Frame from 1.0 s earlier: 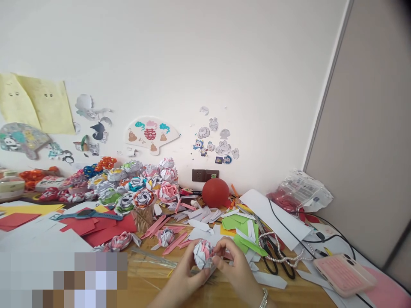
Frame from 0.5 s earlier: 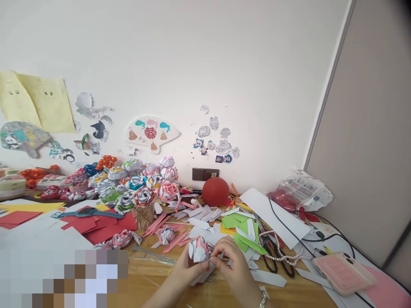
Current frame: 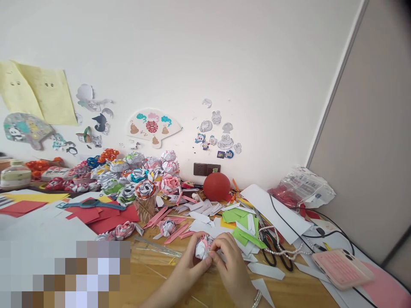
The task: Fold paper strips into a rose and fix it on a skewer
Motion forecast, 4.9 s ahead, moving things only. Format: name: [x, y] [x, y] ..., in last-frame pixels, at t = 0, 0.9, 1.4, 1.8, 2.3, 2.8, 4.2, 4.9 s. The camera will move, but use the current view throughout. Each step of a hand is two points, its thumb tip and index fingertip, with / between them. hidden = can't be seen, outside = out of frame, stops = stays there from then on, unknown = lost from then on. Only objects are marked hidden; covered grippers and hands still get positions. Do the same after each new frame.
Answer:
left hand: [212, 257]/[208, 239] [209, 256]/[205, 234] [208, 255]/[204, 232] [204, 252]/[205, 229] [207, 255]/[208, 227] [205, 251]/[206, 229] [203, 246]/[200, 222] [204, 245]/[201, 221]
right hand: [212, 249]/[212, 254] [211, 246]/[212, 255] [209, 247]/[211, 254] [216, 242]/[213, 244] [211, 249]/[213, 251] [209, 249]/[213, 255] [213, 254]/[207, 246] [215, 252]/[210, 252]

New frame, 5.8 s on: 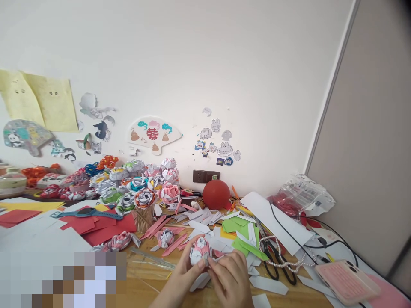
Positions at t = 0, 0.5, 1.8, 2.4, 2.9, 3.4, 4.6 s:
pink and white paper rose: [200, 252] [200, 250] [204, 251] [203, 250] [202, 250] [200, 247] [200, 264]
left hand: [202, 258]/[202, 237] [197, 255]/[204, 243] [202, 255]/[208, 241] [201, 256]/[207, 241] [201, 254]/[206, 242] [200, 250]/[203, 237] [204, 258]/[201, 246]
right hand: [214, 268]/[209, 261] [215, 271]/[211, 251] [217, 266]/[214, 248] [216, 267]/[215, 245] [217, 269]/[212, 247] [218, 267]/[210, 247] [232, 227]/[229, 235]

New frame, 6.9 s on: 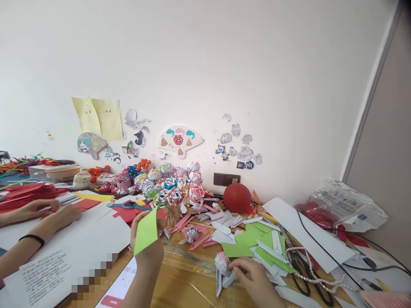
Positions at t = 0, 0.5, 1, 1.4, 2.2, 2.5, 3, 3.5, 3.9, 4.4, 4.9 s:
pink and white paper rose: [222, 263] [222, 263] [222, 263] [222, 263] [222, 263] [222, 263] [229, 268] [227, 254] [222, 257] [228, 223] [231, 219]
green paper sheet: [146, 231] [127, 201] [103, 206] [110, 200] [256, 233] stops
left hand: [151, 218]/[150, 214] [139, 213]/[135, 220] [127, 214]/[125, 221] [137, 212]/[132, 220] unknown
right hand: [234, 267]/[228, 270] [232, 273]/[225, 278] [232, 286]/[222, 291] [231, 289]/[220, 290] [227, 287]/[219, 288] [233, 275]/[225, 275] [253, 251]/[243, 234] [236, 269]/[232, 246] [227, 269]/[226, 248] [265, 242]/[257, 241] [280, 234]/[270, 228]

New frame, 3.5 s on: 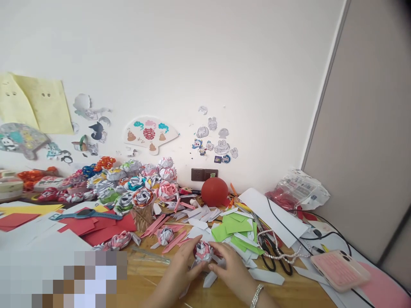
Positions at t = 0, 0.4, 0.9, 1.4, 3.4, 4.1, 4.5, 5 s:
pink and white paper rose: [204, 252] [198, 256] [205, 220] [208, 215] [208, 220] stops
bundle of wooden skewers: hidden hidden hidden hidden hidden [149, 280] [146, 286] [141, 284]
left hand: [203, 263]/[202, 238] [207, 260]/[195, 227] [212, 227]/[202, 206] [228, 232]/[227, 232] [195, 272]/[198, 248] [157, 300]/[155, 278] [135, 264]/[129, 256] unknown
right hand: [211, 265]/[208, 243] [202, 267]/[201, 246] [240, 233]/[233, 233] [253, 223]/[245, 219] [248, 225]/[245, 212] [181, 284]/[175, 259] [179, 282]/[180, 257] [183, 270]/[182, 256]

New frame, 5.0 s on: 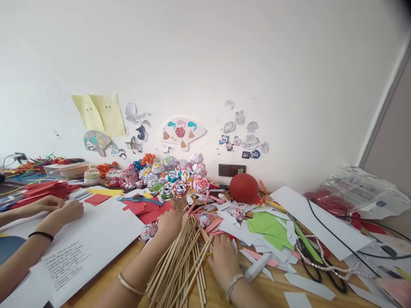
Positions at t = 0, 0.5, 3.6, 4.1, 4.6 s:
bundle of wooden skewers: [182, 258] [191, 262] [207, 252] [218, 248] [228, 232]
right hand: [216, 255]/[215, 243] [212, 268]/[213, 253] [230, 262]/[224, 259] [224, 247]/[220, 245] [232, 247]/[238, 229]

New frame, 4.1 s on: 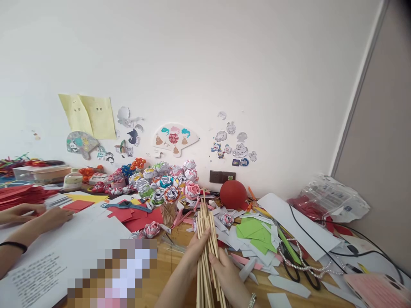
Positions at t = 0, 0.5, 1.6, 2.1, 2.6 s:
bundle of wooden skewers: [207, 255] [217, 238] [231, 239] [246, 242] [241, 248]
left hand: [212, 226]/[211, 231] [225, 222]/[218, 215] [250, 248]/[239, 220] [253, 258]/[248, 236] unknown
right hand: [213, 253]/[209, 251] [221, 252]/[226, 235] [224, 235]/[229, 211] [235, 233]/[235, 229] [236, 230]/[238, 235]

